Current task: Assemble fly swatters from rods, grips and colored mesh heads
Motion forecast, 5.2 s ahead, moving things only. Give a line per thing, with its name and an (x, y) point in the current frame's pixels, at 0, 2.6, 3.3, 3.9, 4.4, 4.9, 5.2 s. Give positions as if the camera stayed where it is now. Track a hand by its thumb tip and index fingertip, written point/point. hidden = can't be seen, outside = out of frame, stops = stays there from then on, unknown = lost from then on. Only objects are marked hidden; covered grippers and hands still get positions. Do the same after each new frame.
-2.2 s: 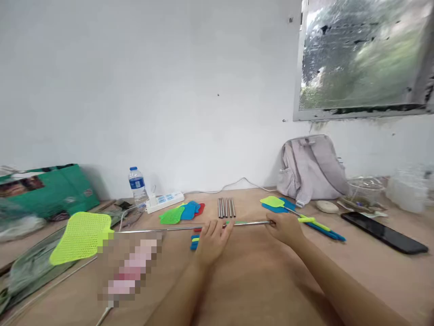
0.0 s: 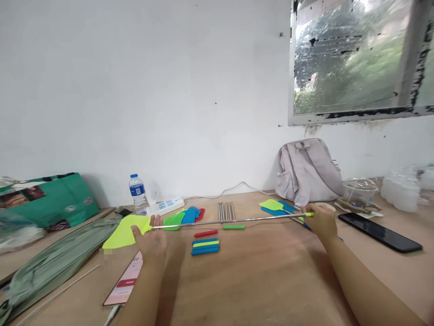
yellow-green fly swatter: (212, 223) (229, 222) (223, 226) (220, 231) (220, 230) (230, 215) (286, 202)
left hand: (134, 223)/(151, 216) (166, 224)/(165, 222) (183, 226)/(182, 225) (194, 224)/(194, 222) (195, 223)/(195, 221) (205, 221)/(201, 214) (200, 226)/(201, 220)
right hand: (302, 208)/(307, 216) (289, 221)/(290, 220) (266, 228)/(268, 230) (254, 240)/(254, 242) (250, 240)/(251, 243) (261, 226)/(255, 220) (301, 212)/(301, 211)

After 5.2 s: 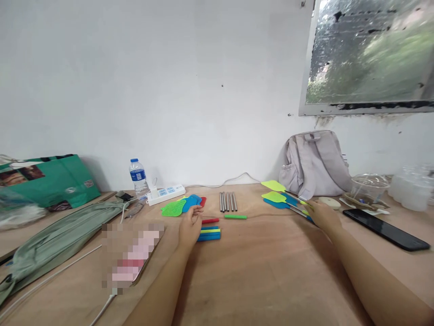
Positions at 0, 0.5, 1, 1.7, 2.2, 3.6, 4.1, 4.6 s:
yellow-green fly swatter: (290, 195) (297, 206) stops
green handle grip: (235, 216) (235, 216) (239, 212) (248, 213) (244, 223) (243, 223) (244, 233) (245, 234)
telescopic metal rod: (235, 201) (235, 201) (235, 201) (235, 201) (235, 201) (248, 203) (262, 210) (264, 210)
left hand: (201, 214)/(202, 208) (198, 219)/(202, 214) (181, 221)/(189, 210) (185, 222)/(194, 211) (213, 225)/(221, 223) (243, 243)/(247, 240) (240, 244)/(242, 244) (240, 247)/(243, 246)
right hand: (305, 206)/(304, 205) (250, 225)/(245, 218) (242, 214)/(239, 212) (246, 215)/(245, 213) (246, 224)/(239, 227) (248, 206)/(250, 206) (260, 203)/(260, 208) (254, 210)/(254, 218)

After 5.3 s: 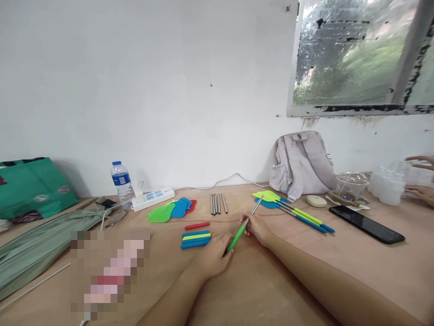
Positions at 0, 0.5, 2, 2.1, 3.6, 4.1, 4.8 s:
green handle grip: (237, 237) (233, 234) (247, 244) (247, 245) (254, 231) (254, 230) (256, 228)
telescopic metal rod: (254, 210) (249, 221) (255, 235) (254, 236) (254, 213) (252, 209) (236, 219)
green mesh swatter head: (161, 214) (161, 214) (161, 214) (161, 214) hidden hidden (199, 217)
left hand: (232, 250)/(234, 248) (230, 241)/(227, 245) (244, 252)/(242, 249) (245, 252)/(244, 250) unknown
right hand: (244, 212)/(243, 221) (252, 204)/(254, 209) (254, 218)/(260, 224) (254, 219)/(259, 225) (246, 212)/(251, 218) (245, 213)/(249, 219) (247, 227)/(241, 223)

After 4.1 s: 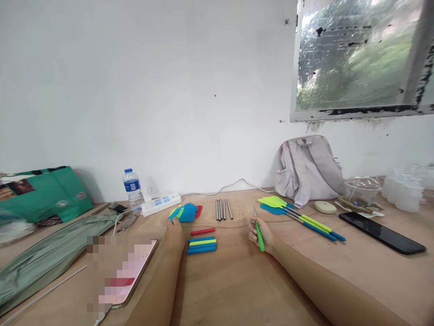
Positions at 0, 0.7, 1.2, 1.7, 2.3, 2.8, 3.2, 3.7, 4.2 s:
telescopic metal rod: (256, 216) (240, 225) (240, 225) (242, 230) (244, 240) (238, 232) (238, 237) (237, 230) (231, 222)
green mesh swatter head: hidden (204, 223) (209, 226) (211, 229) (214, 245) (210, 225) (200, 229) (196, 229) (177, 220)
right hand: (250, 219)/(254, 225) (252, 233)/(246, 229) (253, 233)/(247, 230) (255, 236)/(248, 234) (253, 243)/(250, 243) (247, 237)/(243, 237) (245, 239)/(241, 243) (246, 235)/(246, 234) (261, 226)/(261, 226)

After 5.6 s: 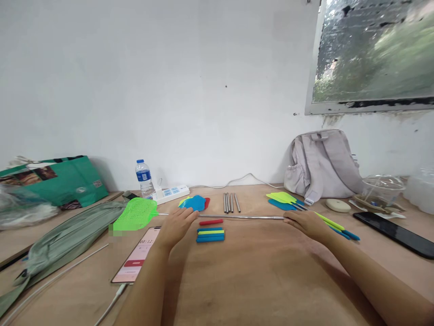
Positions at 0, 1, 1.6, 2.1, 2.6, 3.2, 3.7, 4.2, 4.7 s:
telescopic metal rod: (227, 216) (229, 215) (232, 216) (236, 216) (241, 205) (245, 202) (245, 214) (245, 215) (239, 217)
green mesh swatter head: (136, 216) (130, 217) (130, 216) (133, 217) (138, 199) (148, 191) (150, 212) (152, 217) (166, 212)
left hand: (191, 217)/(197, 218) (185, 217)/(191, 216) (183, 217)/(189, 217) (184, 219)/(191, 218) (190, 210)/(193, 203) (136, 205)/(144, 197) (146, 214)/(146, 207) (149, 218)/(148, 211) (165, 213)/(167, 207)
right hand: (285, 221)/(284, 222) (299, 218)/(297, 217) (309, 218)/(306, 218) (315, 219)/(313, 216) (319, 215)/(321, 215) (320, 215)/(324, 214) (318, 220)/(329, 220) (313, 217)/(325, 214) (291, 223)/(295, 218)

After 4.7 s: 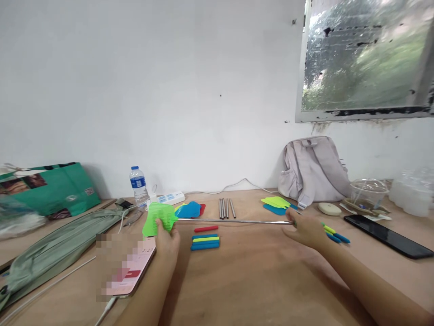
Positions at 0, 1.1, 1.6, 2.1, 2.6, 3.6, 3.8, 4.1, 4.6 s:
green handle grip: hidden (293, 226) (295, 224) (293, 226) (268, 242) (314, 216) (319, 216) (320, 218) (321, 223)
telescopic metal rod: (234, 222) (243, 223) (245, 219) (246, 220) (252, 235) (297, 207) (301, 208) stops
green mesh swatter head: (160, 219) hidden (181, 214) (185, 213) (220, 220) (272, 198) (277, 199) stops
right hand: (285, 227)/(289, 222) (289, 229)/(291, 232) (288, 226)/(294, 232) (284, 227)/(290, 233) (263, 243)/(267, 248) (306, 215)/(303, 213) (314, 216)/(311, 214) (312, 214)/(308, 210) (265, 235)/(258, 234)

